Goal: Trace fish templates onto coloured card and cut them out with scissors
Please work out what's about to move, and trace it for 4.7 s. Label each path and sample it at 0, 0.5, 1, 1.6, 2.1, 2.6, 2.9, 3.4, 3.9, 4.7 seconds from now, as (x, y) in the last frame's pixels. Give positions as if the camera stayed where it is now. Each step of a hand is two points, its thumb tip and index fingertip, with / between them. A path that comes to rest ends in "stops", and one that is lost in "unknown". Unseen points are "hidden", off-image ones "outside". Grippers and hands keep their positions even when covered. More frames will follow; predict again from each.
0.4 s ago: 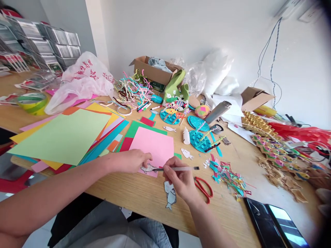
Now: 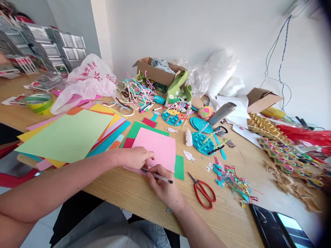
left hand: (145, 164)/(153, 164) (145, 165)/(151, 165) (146, 167)/(150, 165) (144, 165)/(151, 165) (146, 169)/(150, 171) (148, 169)/(151, 171) (148, 169)/(152, 170) (149, 168)/(154, 169) (149, 169)/(155, 168) (149, 168)/(158, 166)
right hand: (150, 174)/(148, 175) (148, 173)/(147, 174) (148, 174)/(147, 176) (152, 175)/(152, 178) (152, 175)/(152, 176) (152, 176)/(150, 175) (153, 177)/(151, 177) stops

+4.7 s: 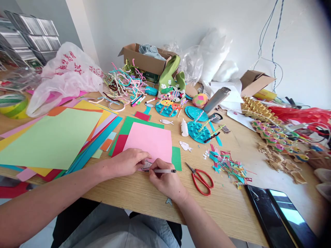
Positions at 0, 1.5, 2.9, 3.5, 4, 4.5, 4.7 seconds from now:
pen with black tip: (160, 171) (160, 170) (160, 170) (166, 164) stops
left hand: (145, 164)/(154, 161) (143, 165)/(154, 160) (143, 165)/(154, 160) (143, 165)/(152, 163) (142, 166)/(149, 172) stops
right hand: (152, 173)/(149, 173) (152, 172)/(151, 173) (152, 172)/(151, 173) (157, 167)/(158, 169) stops

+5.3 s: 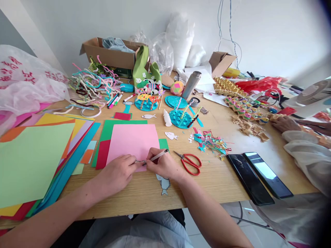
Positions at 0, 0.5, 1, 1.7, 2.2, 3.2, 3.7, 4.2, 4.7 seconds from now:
pen with black tip: (156, 157) (157, 157) (157, 156) (161, 153) (157, 163) (153, 165) (152, 168) (156, 156) (161, 152)
left hand: (131, 169)/(141, 166) (131, 168)/(141, 168) (132, 168)/(141, 168) (134, 168)/(143, 167) (145, 182)/(141, 167) (141, 186)/(137, 171) (133, 186)/(134, 167) (119, 169)/(113, 153) (126, 155)/(129, 157)
right hand: (148, 163)/(149, 164) (150, 164)/(151, 164) (151, 163)/(152, 163) (151, 156)/(150, 157) (145, 161)/(141, 161) (143, 162)/(135, 158) (143, 165)/(136, 164) (145, 155)/(139, 153) (149, 148)/(146, 146)

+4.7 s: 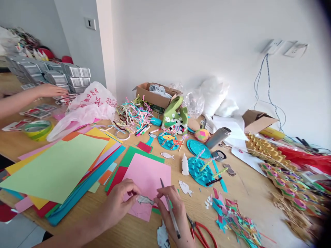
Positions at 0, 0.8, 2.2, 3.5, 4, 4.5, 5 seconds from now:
pen with black tip: (170, 207) (228, 227) (229, 225) (187, 196) stops
slim white fish template: (145, 200) hidden (169, 155) hidden hidden hidden hidden
wide white fish template: (185, 188) (185, 188) (188, 190) (167, 157) stops
red-handled scissors: (200, 233) (200, 233) (200, 233) (200, 233) (197, 237) (205, 236) (193, 233)
right hand: (160, 198)/(158, 195) (217, 201)/(214, 201) (218, 202)/(216, 199) (199, 208)/(192, 190) outside/(199, 238) (208, 242)/(204, 242) (179, 233)/(182, 232)

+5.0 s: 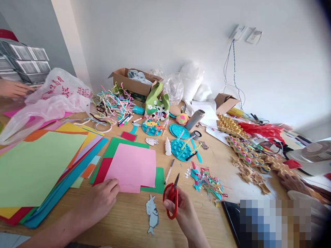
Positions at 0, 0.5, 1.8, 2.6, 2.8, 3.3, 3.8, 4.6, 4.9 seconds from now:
pink card sheet: (131, 166) (133, 163) (161, 167) (133, 149) (127, 140) (126, 141) (124, 142) (129, 144) (129, 145)
red-handled scissors: (172, 196) (174, 188) (195, 184) (174, 170) (157, 176) (138, 173) (141, 171) (142, 169) (142, 168)
left hand: (110, 192)/(117, 198) (106, 180)/(110, 178) unknown
right hand: (163, 200)/(166, 199) (174, 178)/(162, 183) (176, 168)/(178, 164) (171, 160)/(166, 159) (156, 169)/(151, 166) (128, 170)/(140, 180) (132, 168)/(145, 179) (133, 165)/(142, 177) (131, 165)/(141, 176)

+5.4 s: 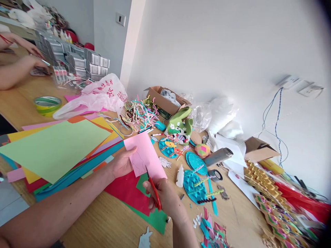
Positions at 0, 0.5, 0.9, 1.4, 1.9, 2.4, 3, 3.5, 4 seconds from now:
pink card sheet: (144, 157) (145, 157) (146, 159) (146, 160) (146, 160) (147, 162) (147, 163) stops
left hand: (138, 147)/(146, 146) (140, 149)/(146, 148) (140, 150)/(146, 150) (141, 151)/(147, 153) (141, 152)/(147, 154) (142, 153)/(148, 156) stops

